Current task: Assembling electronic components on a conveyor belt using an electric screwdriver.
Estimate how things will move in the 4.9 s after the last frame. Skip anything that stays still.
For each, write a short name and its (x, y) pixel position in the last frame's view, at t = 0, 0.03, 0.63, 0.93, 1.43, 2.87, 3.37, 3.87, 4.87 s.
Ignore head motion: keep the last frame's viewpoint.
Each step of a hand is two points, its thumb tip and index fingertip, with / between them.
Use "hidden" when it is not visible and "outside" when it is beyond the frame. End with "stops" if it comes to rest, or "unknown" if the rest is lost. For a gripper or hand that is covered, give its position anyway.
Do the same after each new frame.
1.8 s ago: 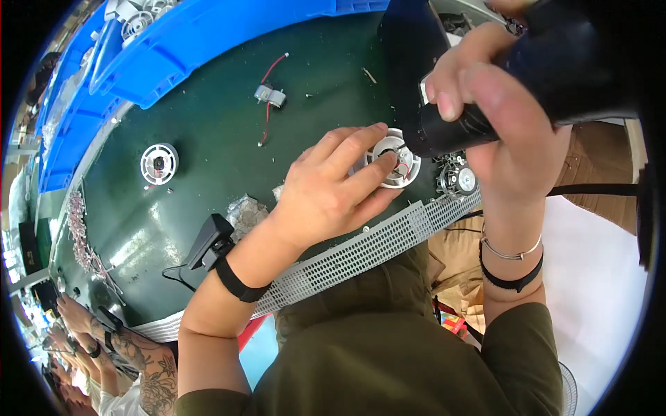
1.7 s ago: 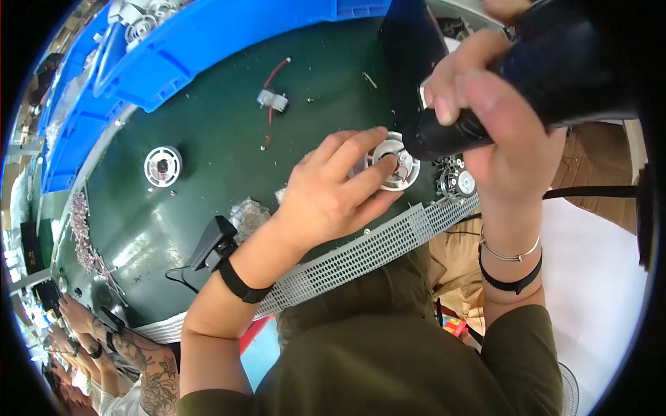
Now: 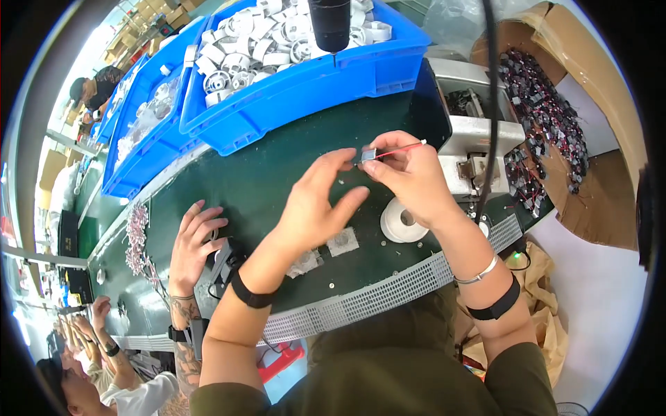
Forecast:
black electric screwdriver: (330, 23) (330, 23) (330, 23) (330, 23) (330, 23) (330, 23) (514, 5) (496, 82) (558, 153)
round white plastic housing: hidden hidden hidden hidden (300, 46) (411, 224) (458, 231) (414, 211) (417, 211)
small grey motor with red wire: (367, 155) (367, 157) (376, 203) (392, 195) (412, 198) hidden hidden hidden (397, 216)
left hand: (360, 188)/(355, 152) (349, 186)/(344, 155) (305, 32)/(297, 20) (330, 44)/(321, 17) (309, 58)/(297, 42) (426, 238)/(430, 191) (446, 243)/(443, 217) (419, 237)/(413, 218) (397, 238)/(399, 216)
right hand: (366, 166)/(370, 151) (364, 167)/(368, 152) (376, 219)/(380, 197) (390, 212)/(395, 188) (408, 212)/(414, 188) (442, 218)/(431, 211) (528, 38)/(520, 18) (584, 53)/(560, 46) (529, 149)/(532, 102)

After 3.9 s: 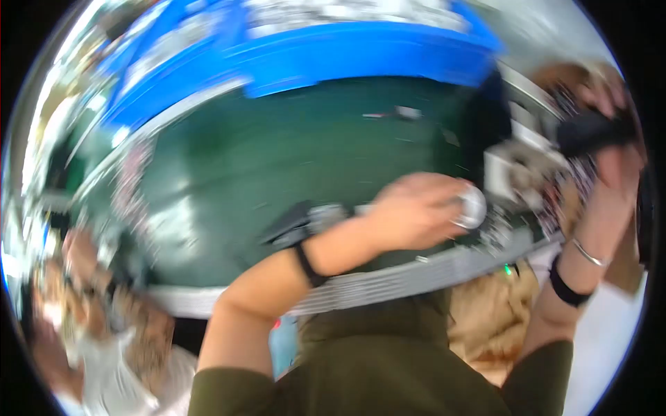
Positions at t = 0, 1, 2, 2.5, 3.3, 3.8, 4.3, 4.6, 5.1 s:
black electric screwdriver: (598, 132) (606, 197) (574, 176) (562, 163) (586, 146) outside stops
round white plastic housing: (467, 206) (437, 207) (455, 208) (455, 211) (255, 138) (213, 142) stops
small grey motor with red wire: hidden (434, 206) (451, 207) (452, 211) (256, 138) (236, 139) (216, 141) stops
small grey motor with red wire: (408, 112) (408, 112) (408, 112) (408, 112) (408, 112) (400, 101) (491, 180) (490, 184) (470, 191)
left hand: (453, 232)/(454, 212) (432, 228)/(444, 207) (443, 228)/(452, 210) (446, 229)/(454, 205) (265, 147)/(246, 114) (390, 104)/(379, 107) (374, 55)/(364, 54) (333, 3)/outside (311, 2)/outside

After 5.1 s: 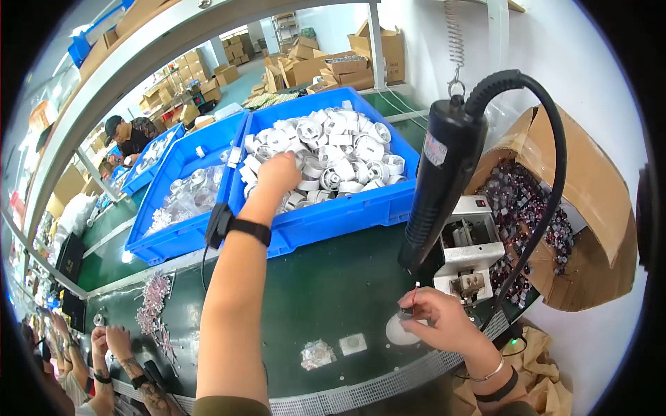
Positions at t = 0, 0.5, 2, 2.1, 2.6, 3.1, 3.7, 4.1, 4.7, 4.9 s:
black electric screwdriver: (439, 182) (439, 182) (439, 182) (439, 182) (439, 182) (445, 207) (533, 252) (534, 262) (493, 277) (489, 279)
round white plastic housing: (291, 161) (408, 310) (414, 321) (415, 321) (415, 320) (413, 321) (404, 324) (405, 323) (414, 320) (414, 320)
small grey motor with red wire: (406, 313) (445, 293) (421, 318) (418, 320) stops
left hand: (291, 169)/(288, 165) (395, 332)/(413, 318) (416, 335)/(406, 309) (419, 334)/(409, 310) (404, 351)/(410, 325) (409, 340)/(414, 319) (401, 342)/(407, 321) (402, 339)/(407, 321) (410, 338)/(412, 323) (411, 338)/(413, 322)
right hand: (403, 324)/(403, 304) (442, 299)/(445, 275) (417, 325)/(426, 311) (413, 325)/(424, 315) (434, 307)/(447, 280) (445, 170)/(436, 162) (504, 258)/(518, 221) (506, 274)/(503, 271) (477, 283)/(467, 275) (478, 281)/(470, 274)

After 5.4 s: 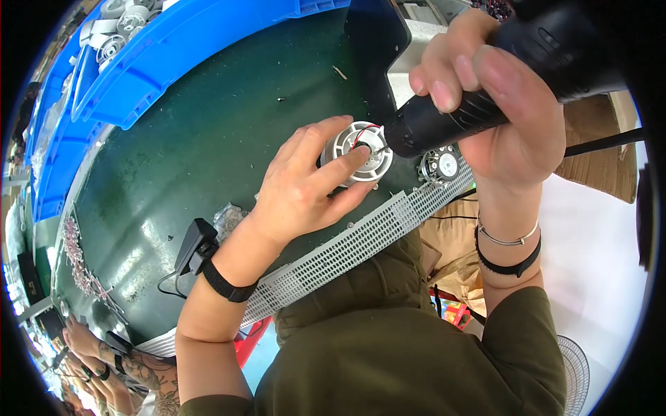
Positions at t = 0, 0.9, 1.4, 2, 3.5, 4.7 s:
round white plastic housing: (363, 151) (323, 141) hidden hidden (95, 254) (95, 254)
round white plastic housing: hidden hidden hidden outside (373, 144) (361, 158)
small grey motor with red wire: (362, 150) (322, 141) hidden hidden (95, 254) (95, 254)
left hand: (363, 181)/(363, 153) (332, 164)/(314, 120) (91, 80)/(81, 66) outside (376, 153)/(358, 111) (312, 176)/(286, 123)

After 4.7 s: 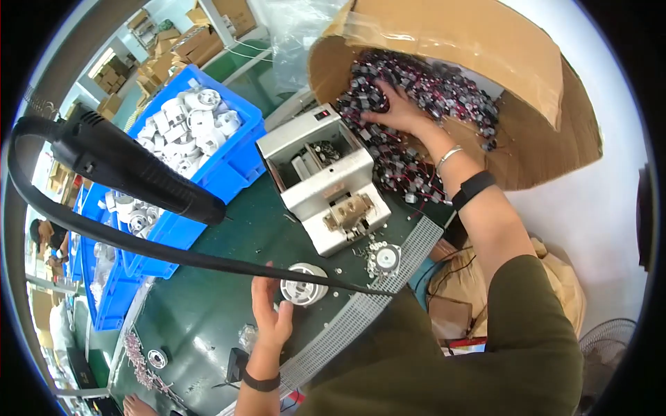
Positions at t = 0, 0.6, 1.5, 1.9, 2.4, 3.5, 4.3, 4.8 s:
bunch of small motors with red wires: hidden hidden (408, 88) (435, 95) (437, 101) (515, 210) (236, 259) (236, 257)
left hand: (286, 299)/(263, 266) (275, 291)/(257, 267) (284, 283)/(264, 265) (286, 284)/(269, 265) (277, 286)/(259, 267) (274, 273)/(258, 259) (201, 271)/(203, 263) (226, 261)/(219, 259)
right hand: (365, 121)/(378, 82) (365, 135)/(361, 102) (419, 65)/(419, 59) (441, 59)/(442, 51) (443, 87)/(447, 76) unknown

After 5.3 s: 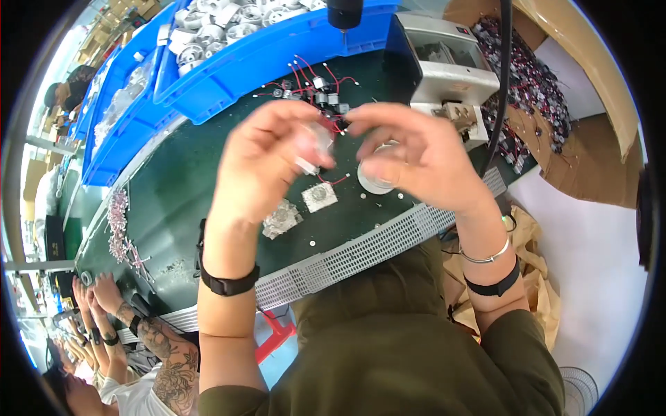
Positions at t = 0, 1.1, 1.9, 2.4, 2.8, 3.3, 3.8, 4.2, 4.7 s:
black electric screwdriver: (344, 12) (344, 12) (532, 78) (527, 92) (528, 96) (485, 95) (471, 96) (461, 94) (455, 86)
small grey motor with red wire: (315, 142) (389, 161) (378, 165) (381, 169) (381, 167) (387, 162) stops
left hand: (303, 130)/(312, 112) (396, 193)/(386, 135) (379, 188)/(381, 164) (380, 193)/(383, 168) (382, 191)/(383, 166) (397, 178)/(392, 149) (400, 174)/(396, 163) (403, 177)/(395, 157) (388, 191)/(387, 167)
right hand: (368, 169)/(351, 128) (409, 132)/(407, 92) (517, 45)/(507, 27) (510, 84)/(507, 85) (523, 101)/(513, 87) (496, 78)/(485, 1) (522, 79)/(495, 9) (519, 77)/(490, 54) (460, 77)/(453, 87)

